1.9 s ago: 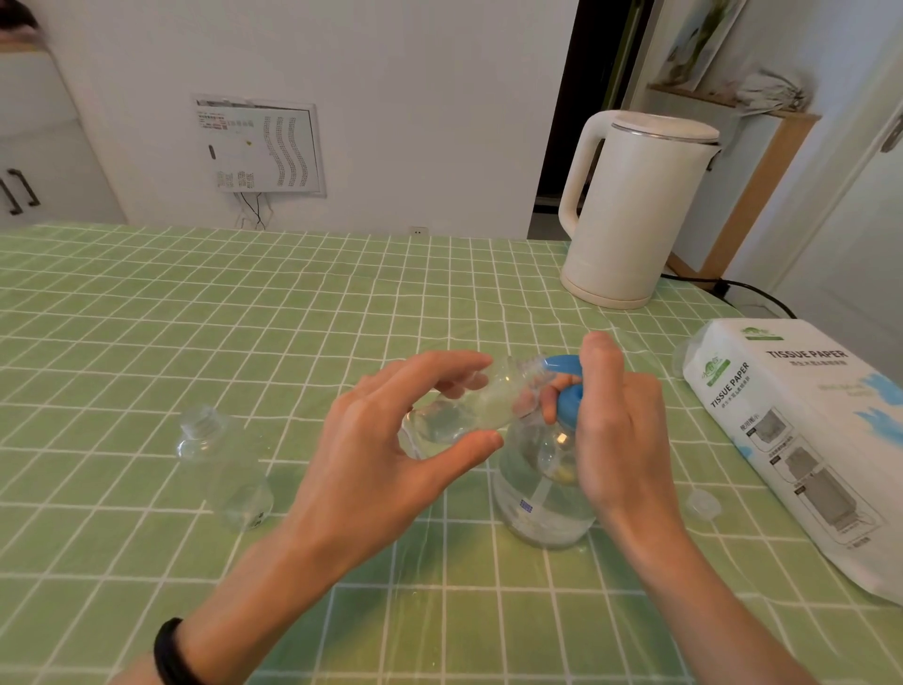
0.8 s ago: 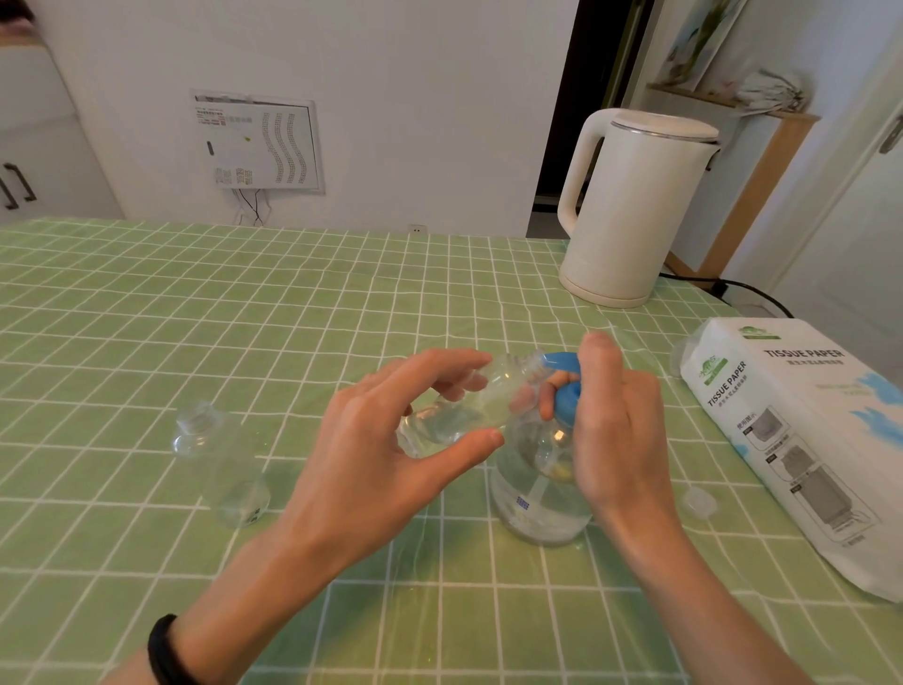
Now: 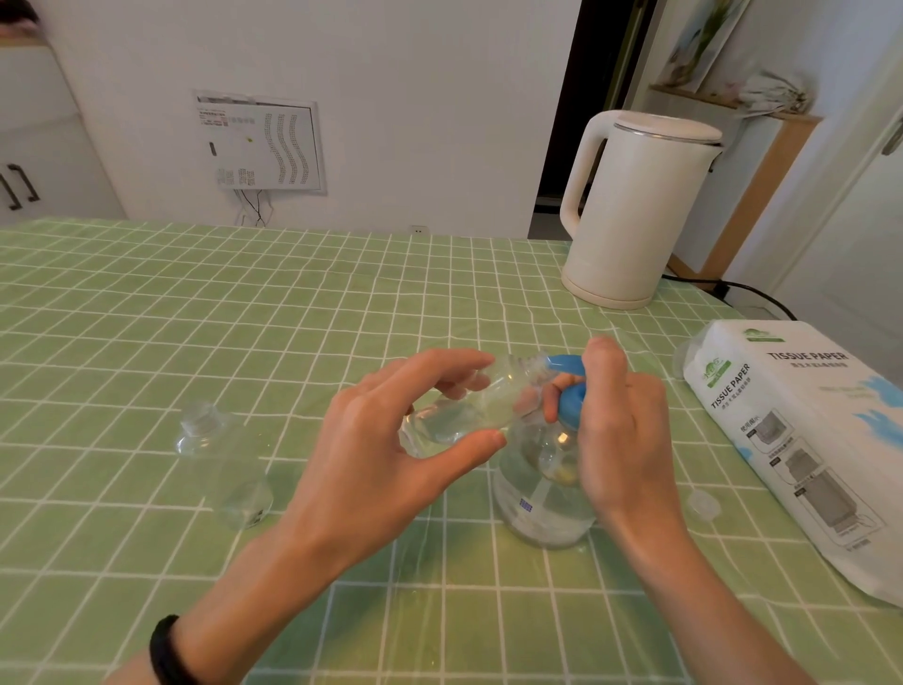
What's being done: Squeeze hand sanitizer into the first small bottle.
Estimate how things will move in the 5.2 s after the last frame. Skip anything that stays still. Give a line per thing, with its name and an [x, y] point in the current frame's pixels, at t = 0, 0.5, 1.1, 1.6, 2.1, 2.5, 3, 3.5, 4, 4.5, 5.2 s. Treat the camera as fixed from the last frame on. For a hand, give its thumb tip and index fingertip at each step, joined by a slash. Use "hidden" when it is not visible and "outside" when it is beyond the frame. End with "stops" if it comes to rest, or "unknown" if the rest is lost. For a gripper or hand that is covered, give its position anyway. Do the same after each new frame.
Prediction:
right hand: [595, 347]/[549, 428] [598, 340]/[555, 431] [611, 333]/[547, 425] [598, 338]/[541, 425] [583, 353]/[545, 423] [590, 343]/[539, 422] [594, 335]/[537, 420] [589, 342]/[541, 423] [586, 344]/[535, 420] [588, 343]/[537, 418] [597, 333]/[534, 418]

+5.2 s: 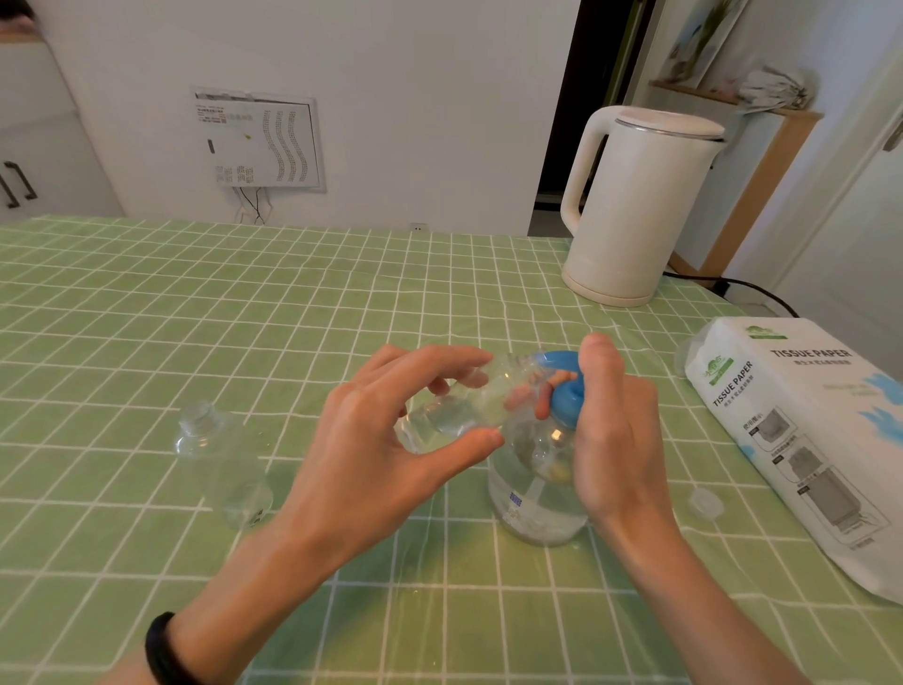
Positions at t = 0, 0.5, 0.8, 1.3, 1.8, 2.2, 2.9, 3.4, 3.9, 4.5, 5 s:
right hand: [600, 331]/[535, 417] [595, 336]/[536, 421] [598, 319]/[538, 425] [573, 345]/[548, 422] [584, 325]/[556, 438] [576, 347]/[546, 428] [587, 334]/[547, 429] [580, 347]/[537, 424] [596, 266]/[538, 336] [540, 323]/[505, 353] [529, 314]/[508, 357]

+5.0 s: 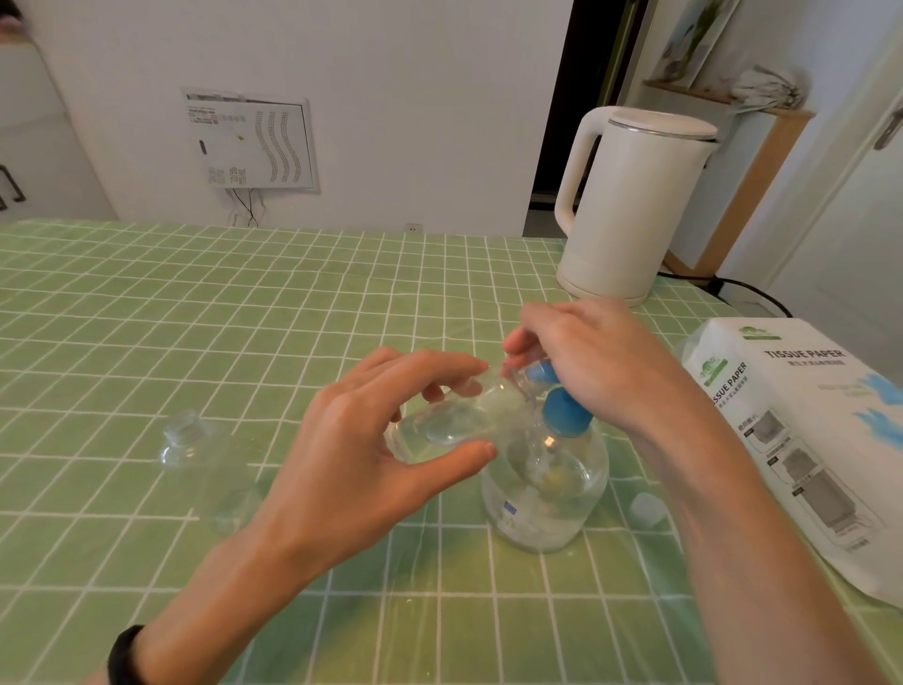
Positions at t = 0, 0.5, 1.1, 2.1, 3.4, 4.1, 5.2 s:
right hand: [522, 318]/[501, 361] [522, 341]/[498, 377] [520, 335]/[495, 370] [513, 349]/[480, 386] [520, 323]/[488, 353] [507, 342]/[475, 369] [515, 341]/[476, 371]

